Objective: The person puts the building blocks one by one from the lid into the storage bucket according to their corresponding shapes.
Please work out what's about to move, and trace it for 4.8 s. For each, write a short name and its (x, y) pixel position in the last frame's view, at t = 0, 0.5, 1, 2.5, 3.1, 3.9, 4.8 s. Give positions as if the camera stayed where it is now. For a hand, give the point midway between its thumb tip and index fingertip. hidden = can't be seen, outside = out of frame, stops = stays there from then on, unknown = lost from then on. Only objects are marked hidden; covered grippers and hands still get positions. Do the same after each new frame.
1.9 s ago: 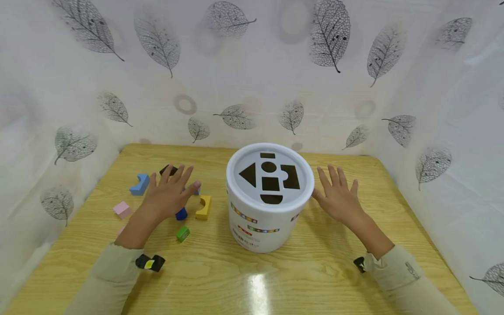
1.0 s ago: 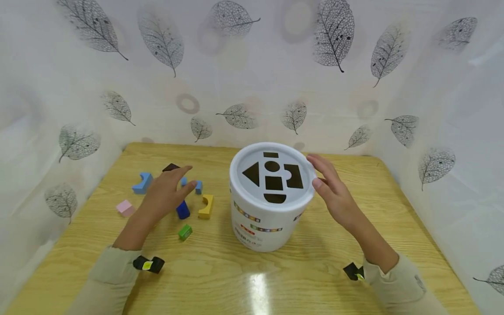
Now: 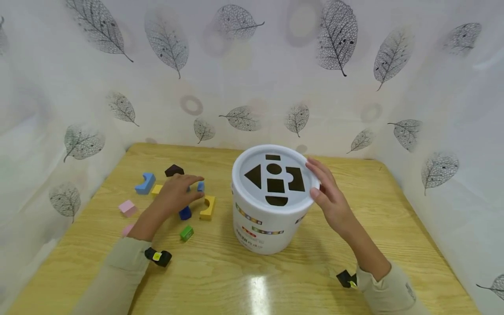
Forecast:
small light blue rectangular block: (201, 187) (201, 187) (201, 187) (204, 184) (208, 169) (235, 146) (272, 151)
left hand: (203, 187) (201, 188) (201, 187) (203, 183) (207, 169) (233, 145) (271, 150)

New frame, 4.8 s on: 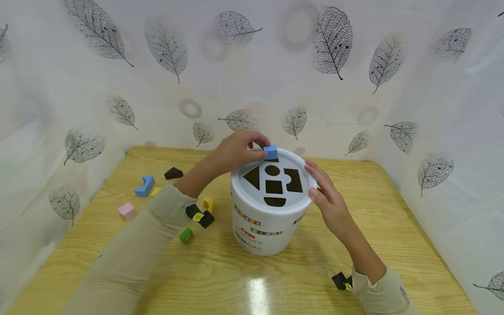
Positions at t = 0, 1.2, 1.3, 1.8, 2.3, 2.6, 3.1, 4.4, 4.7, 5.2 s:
small light blue rectangular block: (186, 190) (186, 190) (186, 190) (186, 190) (186, 190) (186, 190) (186, 186) (192, 184) (193, 185) (199, 176)
left hand: (269, 152) (253, 147) (246, 146) (215, 157) (192, 173) (188, 181) (187, 188) (192, 184) (193, 183) (199, 175)

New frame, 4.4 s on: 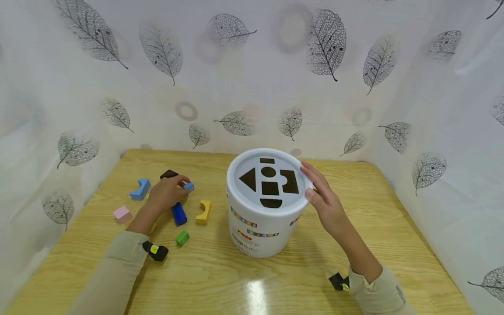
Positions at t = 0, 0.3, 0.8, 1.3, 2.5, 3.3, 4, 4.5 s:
small light blue rectangular block: (188, 186) (189, 187) (195, 178) (205, 164) (254, 146) (268, 157) hidden hidden
left hand: (188, 187) (189, 185) (195, 177) (206, 163) (256, 146) (267, 156) (252, 153) (224, 161)

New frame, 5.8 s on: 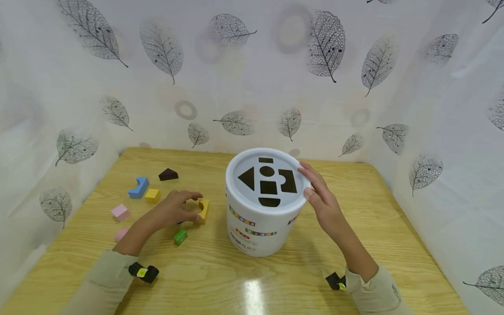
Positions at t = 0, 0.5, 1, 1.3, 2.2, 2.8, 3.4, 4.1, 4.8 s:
yellow arch block: (204, 211) (203, 211) (204, 208) (204, 203) (210, 177) (224, 157) (258, 161) (290, 172) (291, 176)
left hand: (202, 207) (203, 210) (203, 209) (202, 203) (210, 176) (223, 158) (258, 161) (288, 171) (289, 175)

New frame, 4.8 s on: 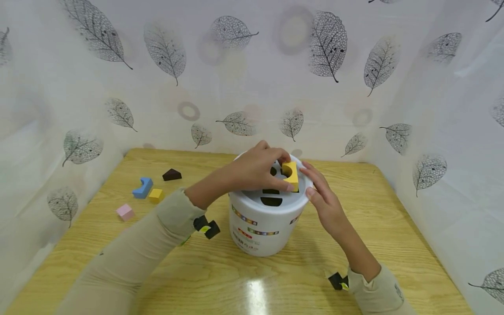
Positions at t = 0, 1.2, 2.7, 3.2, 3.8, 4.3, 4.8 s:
dark blue cylinder block: (181, 215) (181, 215) (181, 215) (179, 213) (177, 211) (183, 205) (185, 205)
left hand: (291, 174) (264, 167) (180, 196) (180, 202) (183, 203) (185, 197) (187, 197)

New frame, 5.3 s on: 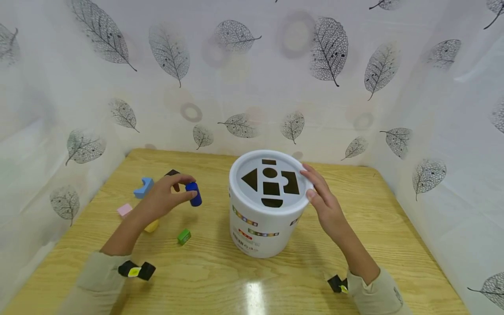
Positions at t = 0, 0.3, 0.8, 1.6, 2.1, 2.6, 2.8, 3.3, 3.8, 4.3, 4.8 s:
dark blue cylinder block: (194, 194) (199, 187) (205, 168) (259, 159) (271, 163) (270, 165) (270, 166) (268, 188) hidden hidden hidden
left hand: (195, 188) (200, 181) (207, 162) (262, 153) (276, 156) (274, 161) (274, 164) (273, 168) (244, 161) (208, 177) (193, 206)

